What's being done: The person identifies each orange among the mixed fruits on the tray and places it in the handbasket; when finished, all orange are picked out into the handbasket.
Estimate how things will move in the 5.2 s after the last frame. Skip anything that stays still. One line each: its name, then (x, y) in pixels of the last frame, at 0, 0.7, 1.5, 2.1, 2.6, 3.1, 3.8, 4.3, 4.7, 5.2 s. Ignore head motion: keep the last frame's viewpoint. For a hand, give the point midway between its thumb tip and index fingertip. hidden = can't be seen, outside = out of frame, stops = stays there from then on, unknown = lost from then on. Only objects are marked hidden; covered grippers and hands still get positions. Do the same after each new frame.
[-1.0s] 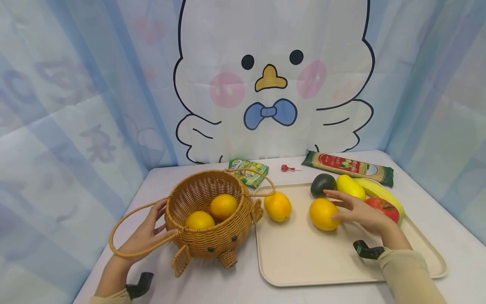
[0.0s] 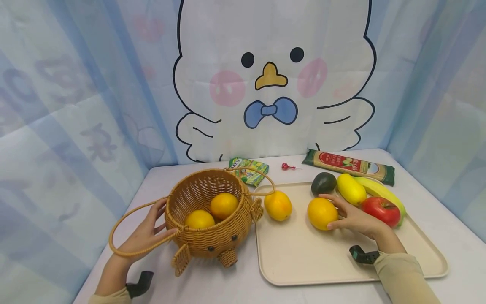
orange: (323, 214) (323, 203) (323, 191) (318, 187) (311, 182) (297, 178) (287, 178) (280, 176) (274, 175) (271, 175)
right hand: (324, 208) (325, 200) (324, 189) (319, 184) (312, 179) (299, 177) (289, 175) (282, 174) (276, 173) (273, 172)

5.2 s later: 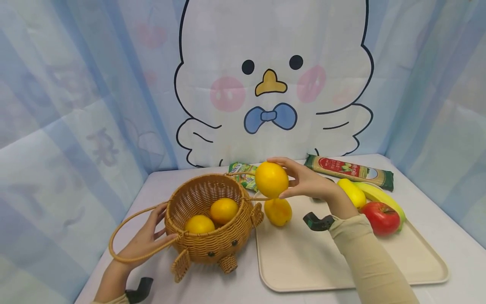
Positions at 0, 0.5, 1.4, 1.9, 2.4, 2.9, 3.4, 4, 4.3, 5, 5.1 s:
orange: (271, 180) (268, 179) (255, 176) (241, 174) (234, 174) (215, 177) (205, 176) (195, 179) (195, 183) (198, 201) (198, 201)
right hand: (273, 177) (270, 178) (256, 175) (244, 173) (236, 173) (218, 175) (206, 175) (194, 178) (195, 182) (197, 200) (196, 200)

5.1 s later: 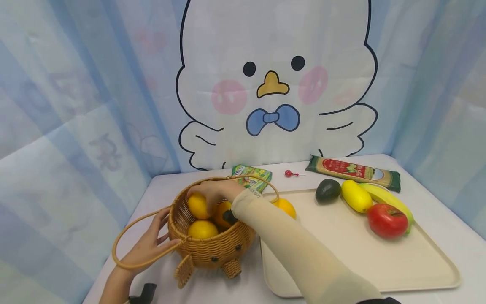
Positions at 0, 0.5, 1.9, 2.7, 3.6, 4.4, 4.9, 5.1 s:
right hand: (199, 204) (200, 205) (226, 163) (274, 151) (281, 159) (284, 177) (285, 183) (286, 188)

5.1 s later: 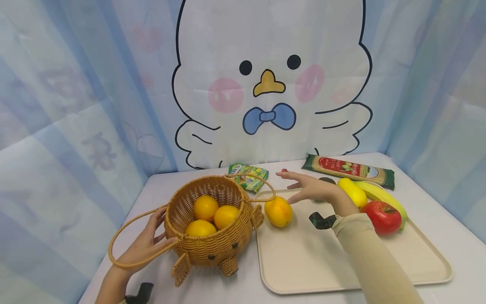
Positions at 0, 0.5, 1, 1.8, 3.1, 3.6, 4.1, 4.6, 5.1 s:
orange: (278, 212) (278, 212) (278, 212) (277, 212) (290, 202) (294, 192) (293, 189) (291, 187) (287, 185)
right hand: (282, 186) (281, 195) (279, 202) (277, 207) (289, 199) (293, 190) (293, 188) (290, 185) (286, 184)

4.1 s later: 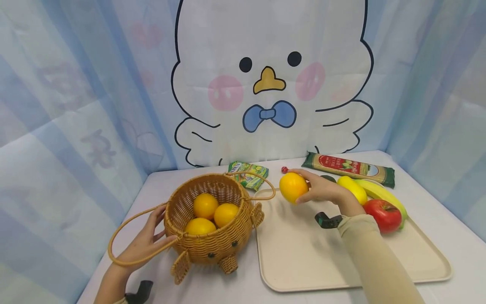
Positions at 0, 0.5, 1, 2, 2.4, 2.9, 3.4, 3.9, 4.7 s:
orange: (293, 187) (291, 185) (287, 183) (283, 181) (279, 181) (274, 180) (267, 178) (265, 177) (261, 176)
right hand: (293, 186) (290, 183) (286, 182) (282, 180) (278, 180) (273, 178) (266, 177) (264, 176) (260, 175)

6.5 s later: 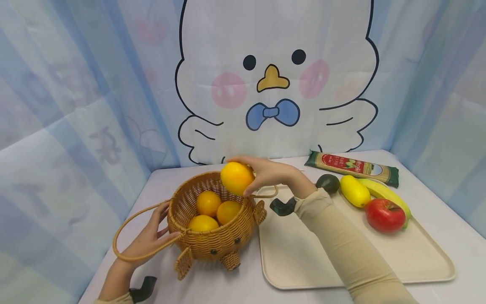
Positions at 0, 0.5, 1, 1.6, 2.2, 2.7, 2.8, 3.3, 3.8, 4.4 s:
orange: (237, 178) (229, 179) (220, 178) (217, 180) (205, 181) (200, 185) (200, 186) (202, 189) (197, 195) (193, 199)
right hand: (237, 178) (229, 178) (221, 177) (217, 179) (205, 180) (200, 184) (200, 184) (202, 186) (198, 194) (192, 197)

